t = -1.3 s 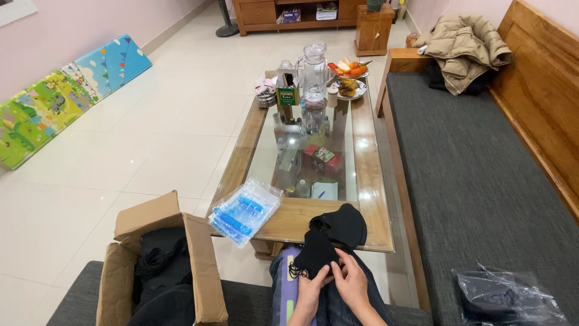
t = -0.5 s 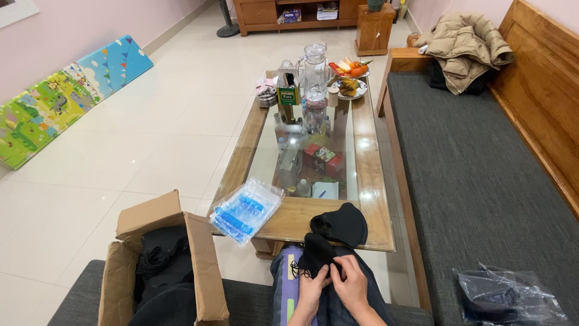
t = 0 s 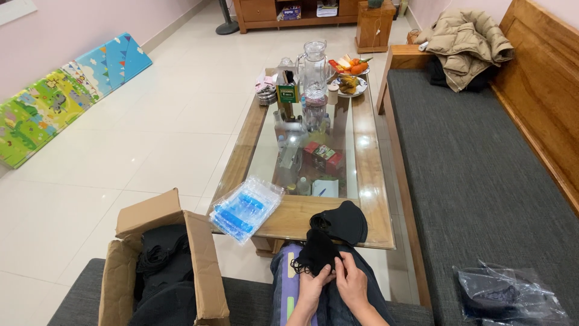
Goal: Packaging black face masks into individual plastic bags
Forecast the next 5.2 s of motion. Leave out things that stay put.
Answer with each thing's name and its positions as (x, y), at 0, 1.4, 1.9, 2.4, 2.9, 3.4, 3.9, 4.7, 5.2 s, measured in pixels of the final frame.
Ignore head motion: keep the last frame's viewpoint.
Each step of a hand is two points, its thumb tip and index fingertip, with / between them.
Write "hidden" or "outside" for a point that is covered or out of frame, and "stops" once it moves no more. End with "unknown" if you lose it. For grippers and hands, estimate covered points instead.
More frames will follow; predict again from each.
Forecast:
left hand: (329, 264)/(326, 257) (326, 267)/(318, 262) (327, 266)/(321, 257) (328, 267)/(320, 255) (328, 267)/(321, 258) (328, 266)/(326, 261) (331, 267)/(327, 257) (327, 267)/(319, 269) (325, 268)/(318, 270)
right hand: (337, 260)/(335, 258) (353, 235)/(361, 223) (353, 234)/(357, 224) (332, 260)/(332, 249) (332, 263)/(332, 253) (331, 266)/(331, 260) (334, 263)/(333, 257) (350, 234)/(351, 236) (355, 235)/(360, 232)

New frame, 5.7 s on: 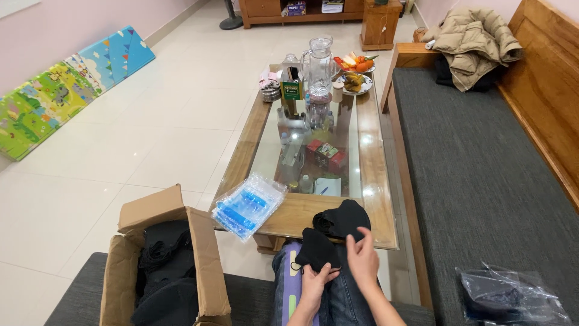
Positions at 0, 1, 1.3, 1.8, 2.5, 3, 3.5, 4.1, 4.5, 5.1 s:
left hand: (328, 262)/(321, 262) (330, 263)/(322, 262) (330, 263)/(322, 265) (330, 263)/(322, 260) (330, 262)/(324, 262) (329, 263)/(323, 264) (327, 264)/(316, 272) (328, 263)/(313, 272) (326, 259)/(317, 264) (329, 260)/(320, 252)
right hand: (350, 237)/(357, 231) (336, 259)/(335, 246) (334, 260)/(337, 257) (333, 260)/(334, 257) (334, 261)/(332, 256) (340, 237)/(340, 239) (356, 231)/(361, 226) (337, 251)/(339, 244) (335, 260)/(337, 247) (340, 258)/(338, 256)

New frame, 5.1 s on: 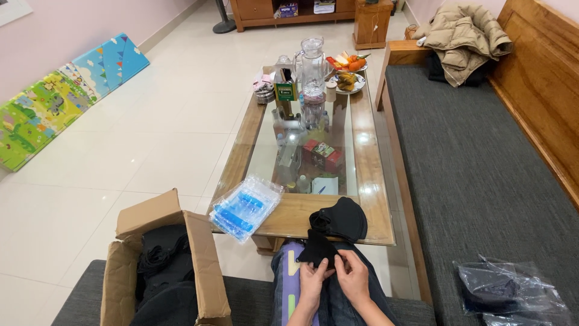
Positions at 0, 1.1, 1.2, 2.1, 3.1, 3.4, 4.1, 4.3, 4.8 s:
stack of black face masks: (341, 218) (341, 218) (341, 218) (338, 221) (330, 222) (330, 222) (331, 222) (331, 225) (329, 228)
left hand: (326, 259)/(318, 250) (328, 259)/(320, 249) (328, 260)/(320, 249) (322, 250)/(317, 238) (319, 233)/(327, 213) (321, 232)/(329, 212) (317, 236)/(329, 209) (320, 235)/(330, 209) (322, 232)/(306, 214)
right hand: (337, 256)/(335, 254) (355, 228)/(361, 224) (355, 228)/(364, 221) (344, 229)/(358, 222) (334, 234)/(338, 220) (337, 233)/(339, 215) (339, 232)/(340, 217) (340, 234)/(341, 219) (337, 237)/(340, 228)

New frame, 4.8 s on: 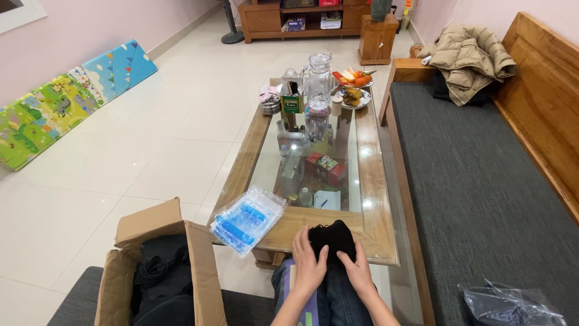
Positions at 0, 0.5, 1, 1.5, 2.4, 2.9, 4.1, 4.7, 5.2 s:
stack of black face masks: (332, 242) (324, 269) (321, 273) (334, 267) (331, 273) (331, 272) (343, 244) (341, 254) (342, 256)
clear plastic bag with blue strip: hidden hidden hidden hidden (247, 215) (254, 213) (305, 236) (311, 226) (316, 224)
left hand: (324, 245)/(308, 226) (324, 265)/(313, 250) (305, 260)/(314, 251) (302, 256)/(295, 246) (248, 224)/(252, 223) (270, 227)/(271, 217) (311, 242)/(314, 243) (320, 250)/(321, 249) (327, 257)/(329, 246)
right hand: (339, 251)/(342, 242) (331, 276)/(328, 270) (321, 282)/(322, 261) (338, 276)/(339, 259) (336, 282)/(334, 262) (338, 282)/(335, 264) (346, 251)/(350, 240) (343, 261)/(344, 249) (341, 265)/(341, 248)

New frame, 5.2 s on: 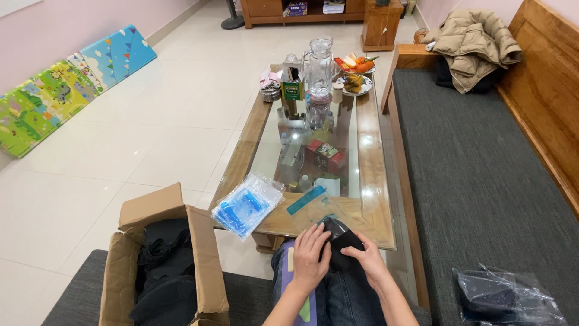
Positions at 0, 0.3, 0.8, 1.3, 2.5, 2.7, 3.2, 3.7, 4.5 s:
stack of black face masks: (342, 243) (344, 239) (345, 248) (338, 264) (335, 249) (329, 251) (331, 280) (327, 255) (349, 226)
clear plastic bag with blue strip: (317, 211) (325, 216) (334, 224) (320, 238) (328, 247) (327, 250) (331, 280) (326, 254) (347, 226)
left hand: (328, 243)/(329, 232) (338, 254)/(338, 236) (321, 252)/(284, 235) (323, 256)/(320, 241) (341, 272)/(335, 259) (347, 279)/(345, 268) (322, 274)/(322, 255) (315, 260)/(315, 247) (312, 258)/(314, 244)
right hand: (341, 251)/(341, 235) (342, 245)/(343, 231) (350, 245)/(348, 239) (344, 254)/(340, 251) (344, 257)/(351, 245) (345, 254)/(341, 244) (339, 267)/(338, 255) (328, 264)/(339, 241) (350, 231)/(360, 219)

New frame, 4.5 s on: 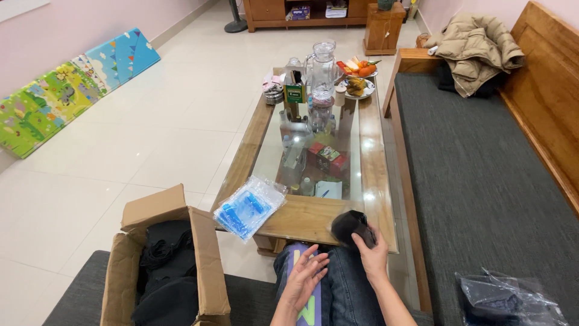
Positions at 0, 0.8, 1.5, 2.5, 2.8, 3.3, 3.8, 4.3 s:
stack of black face masks: (353, 229) (360, 230) (460, 292) outside outside hidden hidden hidden
clear plastic bag with blue strip: (351, 229) (358, 229) (464, 293) outside outside hidden hidden hidden
left hand: (317, 260)/(318, 246) (314, 257)/(316, 244) (314, 262)/(315, 247) (309, 263)/(311, 249) (309, 262)/(312, 249) (273, 288)/(280, 272) (169, 300)/(164, 279) (180, 307)/(164, 290)
right hand: (354, 234)/(364, 222) (360, 233)/(372, 221) (463, 295)/(482, 295) outside outside (362, 286)/(358, 279) stops

